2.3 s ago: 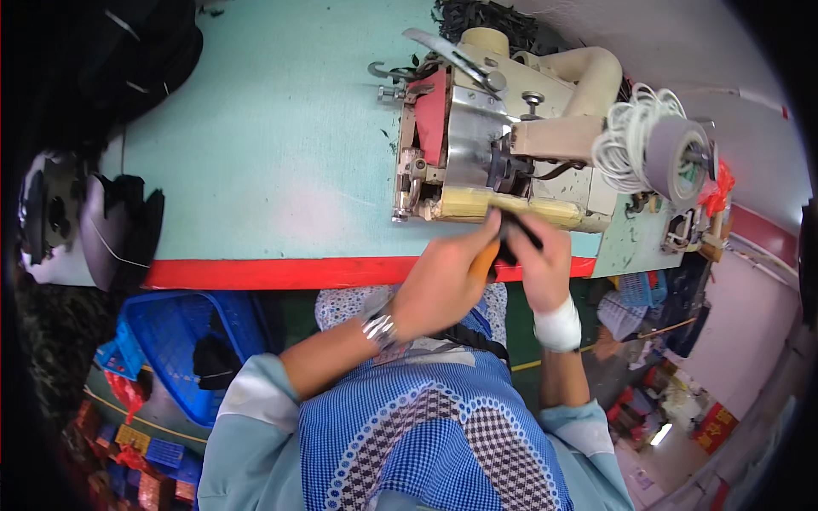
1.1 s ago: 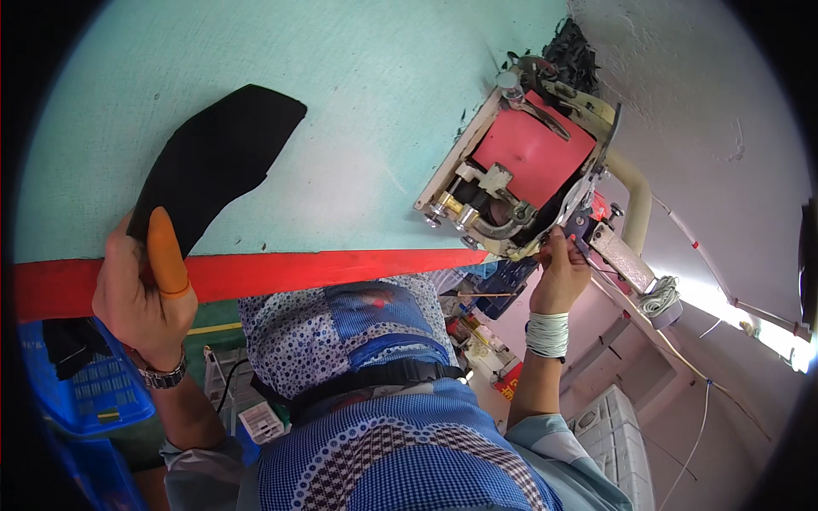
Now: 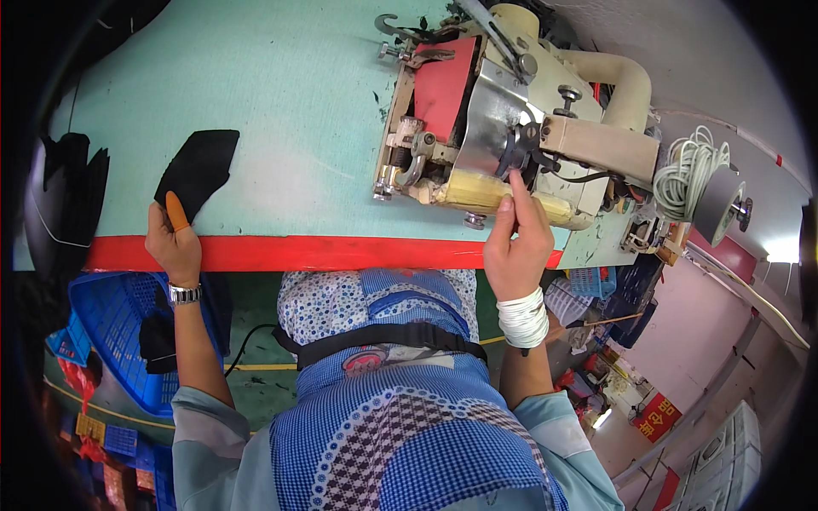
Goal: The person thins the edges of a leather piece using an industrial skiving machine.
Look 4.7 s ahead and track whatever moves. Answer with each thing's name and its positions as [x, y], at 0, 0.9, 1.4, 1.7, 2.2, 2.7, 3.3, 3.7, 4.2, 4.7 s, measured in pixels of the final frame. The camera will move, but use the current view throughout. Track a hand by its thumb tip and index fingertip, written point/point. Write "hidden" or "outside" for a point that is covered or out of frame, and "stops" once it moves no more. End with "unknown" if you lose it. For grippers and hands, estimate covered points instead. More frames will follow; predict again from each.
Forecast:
black leather piece: [198, 172] [255, 174] stops
left hand: [170, 207]/[171, 210] [172, 193]/[159, 184] [562, 54]/[614, 4] [594, 204]/[668, 179] [257, 149]/[232, 119] [216, 196]/[143, 152] [241, 184]/[165, 118] [254, 210]/[178, 137] [276, 162]/[212, 97] [424, 228]/[424, 155]
right hand: [505, 203]/[512, 173] [548, 217]/[534, 203] [704, 369]/[706, 363] [679, 362]/[684, 354] [564, 228]/[566, 196] [494, 222]/[485, 182] [684, 353]/[704, 322] [680, 410]/[715, 393] [696, 217]/[742, 211] [731, 210]/[741, 215]

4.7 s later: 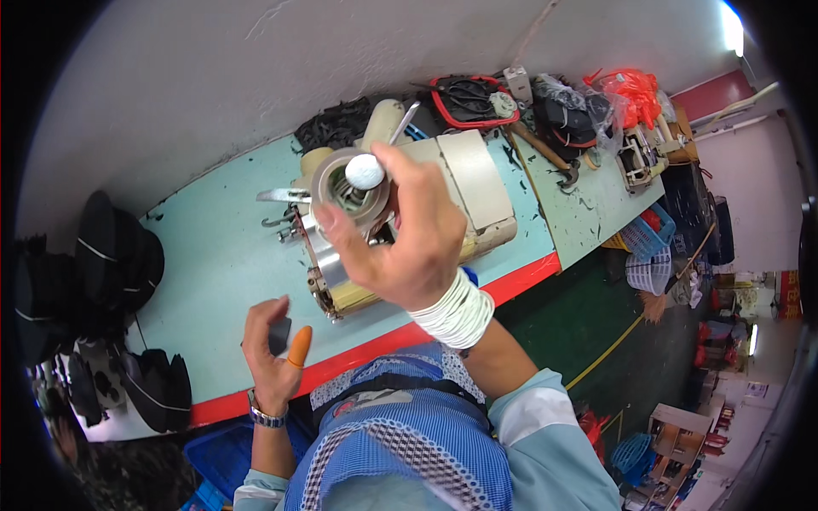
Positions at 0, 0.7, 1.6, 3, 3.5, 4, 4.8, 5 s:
gray tape roll: [350, 188] [381, 328] [357, 334] [354, 326] [352, 342] [354, 333] stops
left hand: [310, 330]/[285, 302] [366, 360]/[363, 315] [368, 364]/[338, 294] [360, 358]/[354, 306] [360, 370]/[346, 343] [362, 364]/[351, 337] stops
right hand: [327, 202]/[373, 161] [406, 311]/[352, 311] [383, 314]/[360, 320] [364, 344]/[366, 333] [383, 348]/[385, 334] [386, 340]/[382, 327] [384, 335]/[381, 325] [382, 333]/[384, 325]

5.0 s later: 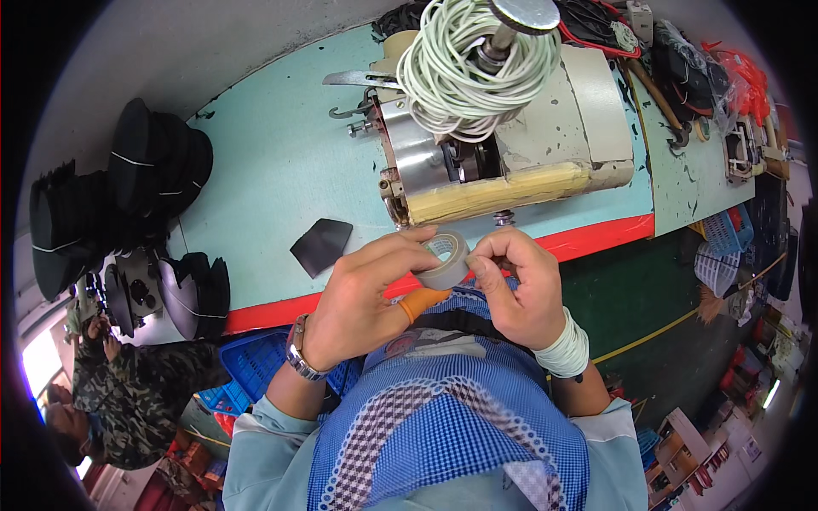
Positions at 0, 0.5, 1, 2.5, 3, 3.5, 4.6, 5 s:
gray tape roll: [442, 261] [478, 241] [498, 226] [478, 209] [503, 188] [485, 178] [494, 170] [492, 173]
left hand: [434, 295]/[435, 262] [463, 271]/[466, 248] [455, 263]/[469, 230] [443, 211]/[443, 212] [442, 191]/[440, 199] [434, 185]/[431, 194] [435, 167]/[439, 179] [435, 172]/[437, 182]
right hand: [472, 264]/[475, 254] [473, 256]/[470, 218] [479, 256]/[492, 221] [492, 239]/[492, 198] [520, 205]/[511, 172] [518, 191]/[502, 168] [510, 173]/[502, 145] [507, 167]/[501, 136]

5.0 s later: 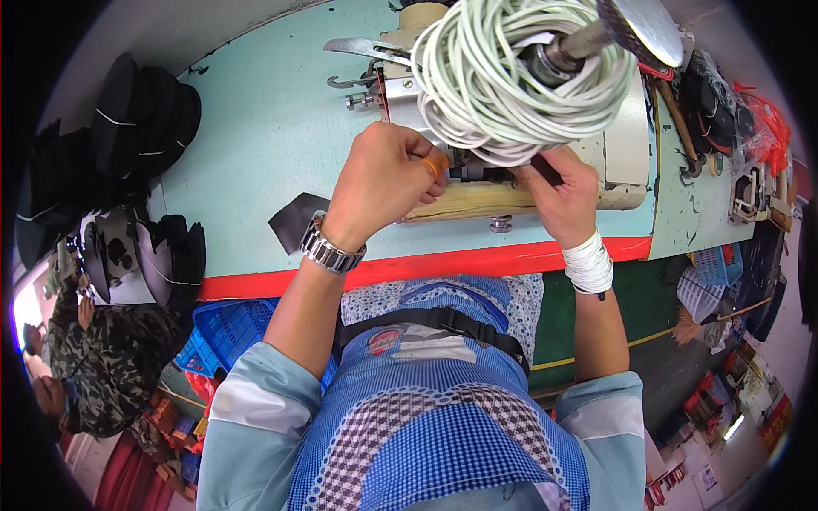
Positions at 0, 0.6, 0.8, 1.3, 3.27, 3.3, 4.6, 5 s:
blue thread snips: hidden hidden hidden hidden [575, 33] [575, 33] [391, 331] [420, 185]
left hand: [438, 162]/[438, 172] [436, 159]/[436, 170] [432, 167]/[438, 174] [437, 169]/[450, 163] [432, 199]/[411, 153] [430, 202]/[406, 158] [312, 224]/[299, 219] [319, 220]/[284, 203]
right hand: [517, 168]/[516, 135] [516, 176]/[517, 143] [517, 178]/[517, 144] [516, 181]/[516, 147] [576, 154]/[567, 152] [587, 145]/[577, 144] [460, 310]/[425, 279] [477, 170]/[426, 137]

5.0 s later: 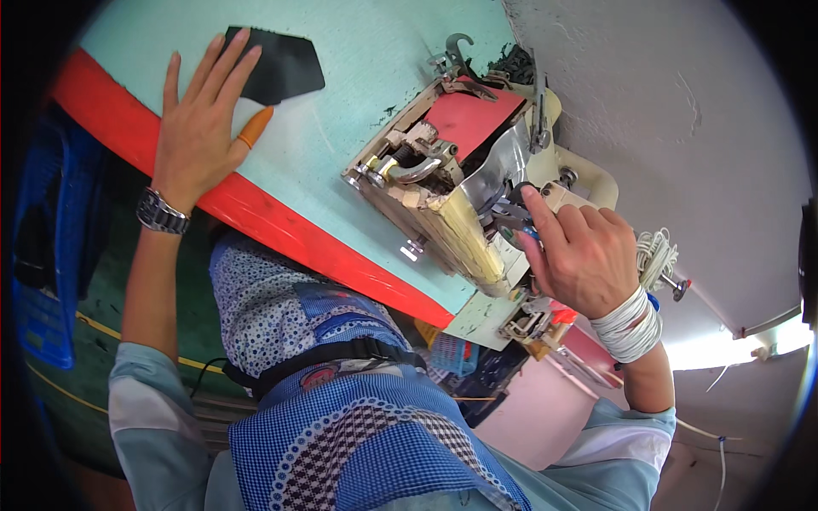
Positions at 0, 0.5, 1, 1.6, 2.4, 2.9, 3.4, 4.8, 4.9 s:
blue thread snips: [521, 226] [502, 228] [503, 229] [505, 225] [485, 357] [463, 302] [448, 256] [476, 217] [477, 260]
right hand: [530, 241]/[534, 197] [515, 235]/[526, 205] [516, 231]/[536, 226] [522, 234]/[522, 209] [459, 357]/[468, 343] [448, 297]/[437, 293] [441, 251]/[417, 245] [475, 222]/[443, 217] [469, 272]/[449, 260]

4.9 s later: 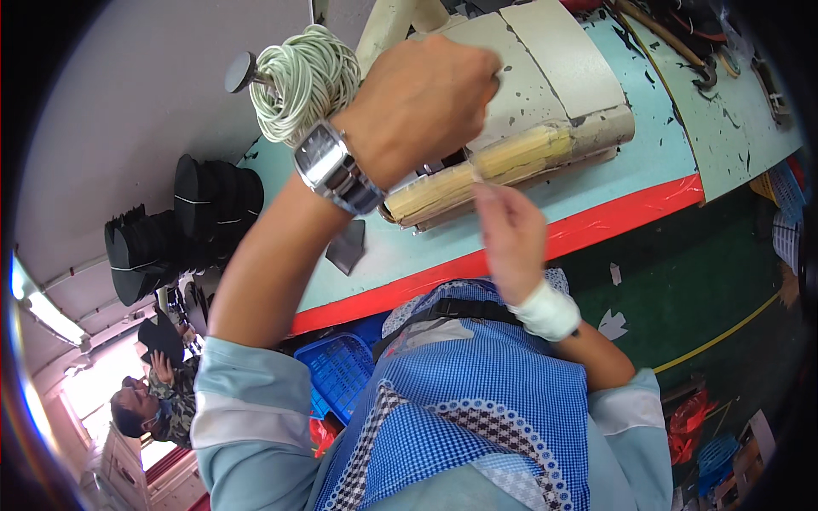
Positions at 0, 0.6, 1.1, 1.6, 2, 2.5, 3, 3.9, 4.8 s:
black leather piece: [346, 247] [344, 238] [418, 283] [431, 208] [418, 200] [424, 220] [416, 215] [433, 211] [451, 199]
blue thread snips: [478, 176] [556, 82] [566, 88] stops
left hand: [478, 86]/[474, 74] [403, 261]/[400, 255] [405, 292]/[399, 282] [403, 188]/[412, 201] [393, 179]/[400, 181] [395, 194]/[398, 190] [390, 195]/[391, 186] [392, 186]/[401, 184] [409, 186]/[410, 179]
right hand: [483, 192]/[473, 201] [553, 90]/[567, 72] [419, 285]/[420, 259] [442, 184]/[455, 182] [423, 170]/[415, 152] [426, 186]/[418, 174] [421, 179]/[414, 166] [426, 174]/[434, 175] [445, 170]/[447, 166]

